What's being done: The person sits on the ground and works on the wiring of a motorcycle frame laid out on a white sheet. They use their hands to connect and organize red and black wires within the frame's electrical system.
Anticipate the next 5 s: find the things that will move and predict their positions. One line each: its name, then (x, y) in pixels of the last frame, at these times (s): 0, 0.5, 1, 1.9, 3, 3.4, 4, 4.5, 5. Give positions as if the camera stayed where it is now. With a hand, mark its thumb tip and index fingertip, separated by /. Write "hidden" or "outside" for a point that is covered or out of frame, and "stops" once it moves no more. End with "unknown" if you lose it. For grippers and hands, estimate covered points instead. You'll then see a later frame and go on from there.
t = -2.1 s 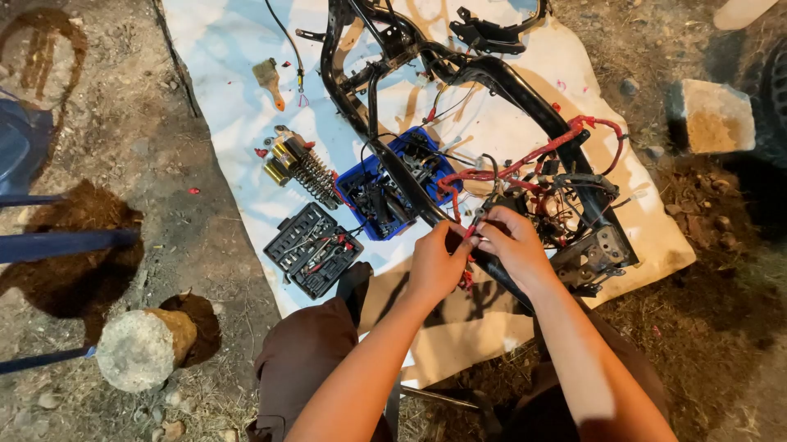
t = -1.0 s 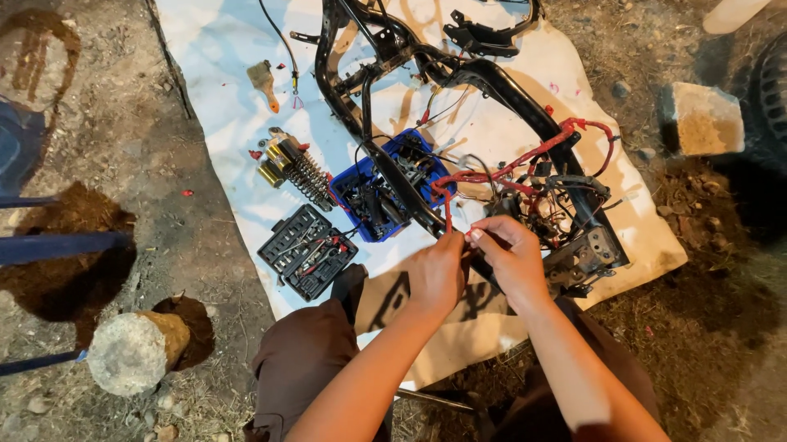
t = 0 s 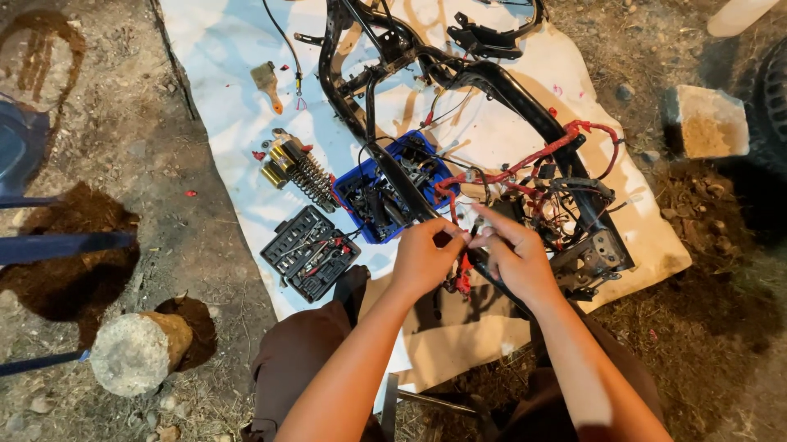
red and black wiring harness: (464, 236) (468, 242) (470, 242) (476, 242) (474, 242) (473, 243) (479, 246) (476, 244) (474, 240)
left hand: (466, 238)/(458, 239) (464, 235)/(453, 233) (472, 242)/(465, 231) (472, 239)/(472, 234) (474, 243)/(466, 233) (467, 240)/(456, 228) (478, 244)/(466, 232) (469, 245)/(462, 237) (466, 240)/(472, 229)
right hand: (489, 239)/(476, 207) (486, 220)/(478, 219) (489, 222)/(482, 224) (499, 219)/(493, 221) (496, 220)/(487, 221) (497, 225)/(486, 230) (496, 228)/(476, 215) (482, 254)/(473, 234) (482, 245)/(484, 237)

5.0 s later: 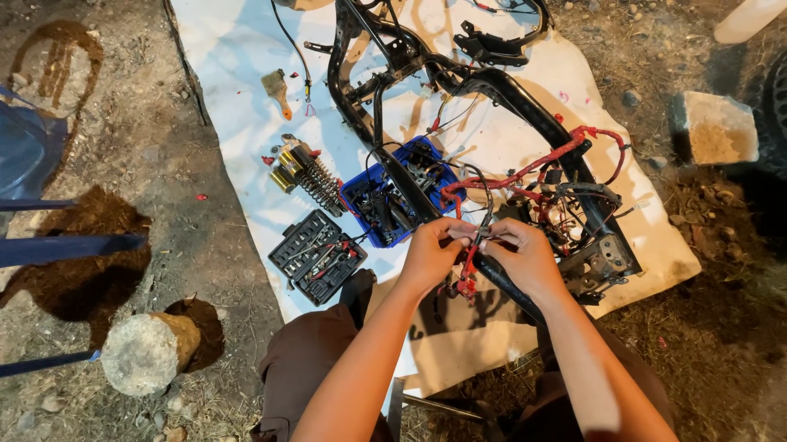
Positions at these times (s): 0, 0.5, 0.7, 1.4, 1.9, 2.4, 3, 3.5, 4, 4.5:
red and black wiring harness: (476, 241) (474, 237) (474, 238) (481, 233) (474, 244) (477, 245) (479, 247) (487, 251) (478, 256) (492, 271)
left hand: (468, 241)/(474, 229) (471, 240)/(467, 218) (471, 238)/(466, 215) (481, 243)/(483, 230) (469, 235)/(479, 240) (479, 243)/(474, 247) (475, 244)/(476, 249) (493, 249)/(496, 252) (477, 239)/(484, 247) (494, 276)/(498, 263)
right hand: (483, 246)/(486, 238) (485, 241)/(490, 239) (482, 243)/(484, 242) (488, 233)/(491, 230) (476, 249)/(514, 245) (498, 220)/(491, 224) (495, 235)/(491, 227) (501, 248)/(492, 234) (497, 267)/(494, 254) (501, 269)/(514, 261)

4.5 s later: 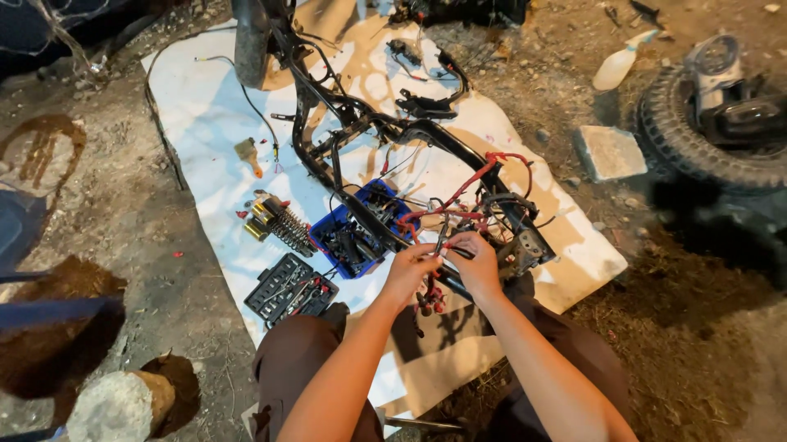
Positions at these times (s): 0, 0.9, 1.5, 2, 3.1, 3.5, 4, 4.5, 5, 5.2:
red and black wiring harness: (438, 255) (432, 273) (458, 200) (477, 186) (440, 257) (434, 288) (437, 283) (431, 283) stops
left hand: (440, 259)/(442, 251) (423, 285)/(422, 272) (453, 196)/(453, 184) (474, 185)/(474, 176) (434, 261)/(430, 252) (431, 302)/(429, 292) (433, 286)/(432, 279) (429, 285)/(428, 278) (431, 289)/(428, 284) (431, 290)/(427, 284)
right hand: (443, 251)/(452, 244) (441, 280)/(453, 276) (469, 194)/(481, 194) (480, 180)/(491, 179) (450, 258)/(461, 252) (446, 284)/(447, 276) (449, 284)/(448, 273) (435, 295)/(436, 279) stops

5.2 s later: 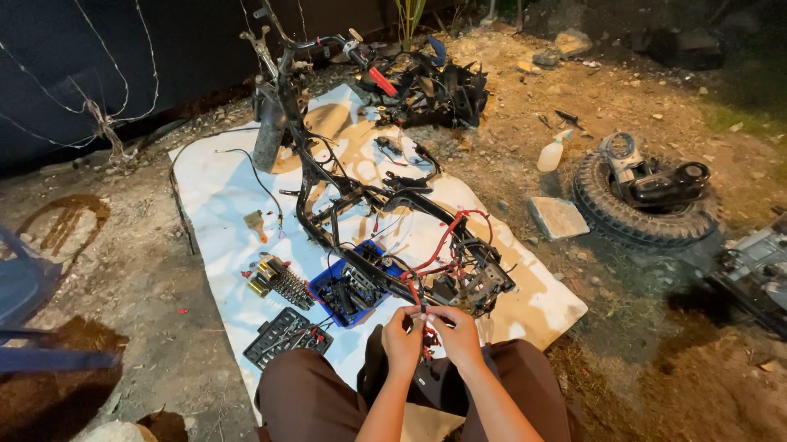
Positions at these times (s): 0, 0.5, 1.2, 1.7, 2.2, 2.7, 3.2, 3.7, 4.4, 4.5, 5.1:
right hand: (428, 316)/(428, 310) (435, 308)/(431, 305) (435, 306)/(431, 303) (432, 309)/(430, 306) (432, 301)/(434, 297) (427, 296)/(435, 297) (426, 305)/(425, 296) (426, 304)/(421, 298) (436, 295)/(431, 290) (437, 295)/(433, 291) (426, 312)/(431, 303)

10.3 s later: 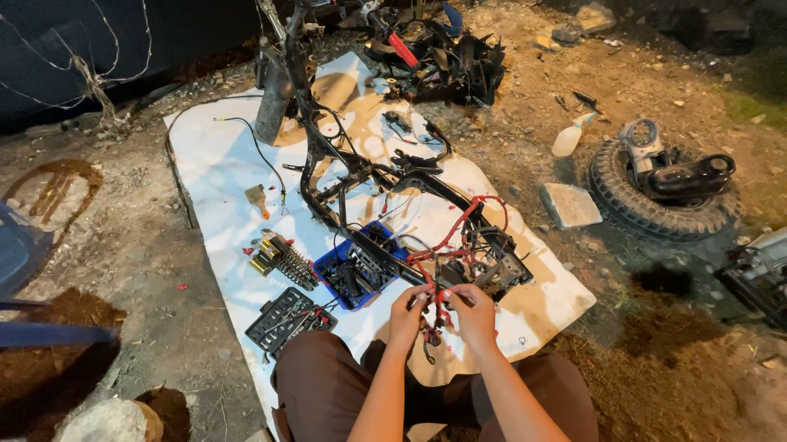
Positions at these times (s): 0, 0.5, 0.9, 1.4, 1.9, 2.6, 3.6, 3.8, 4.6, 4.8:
left hand: (424, 295)/(430, 290) (434, 300)/(433, 295) (436, 302)/(438, 297) (432, 297)/(433, 299) (435, 298)/(434, 300) (428, 295)/(428, 292) (442, 312)/(442, 292) (442, 309)/(444, 295) (440, 305)/(436, 291) (437, 302)/(429, 296)
right hand: (447, 292)/(450, 290) (442, 297)/(444, 294) (438, 296)/(438, 296) (441, 298)/(436, 296) (438, 294)/(437, 296) (436, 297)/(433, 283) (437, 298)/(432, 287) (436, 299)/(434, 290) (434, 293)/(431, 279) (431, 290)/(430, 276)

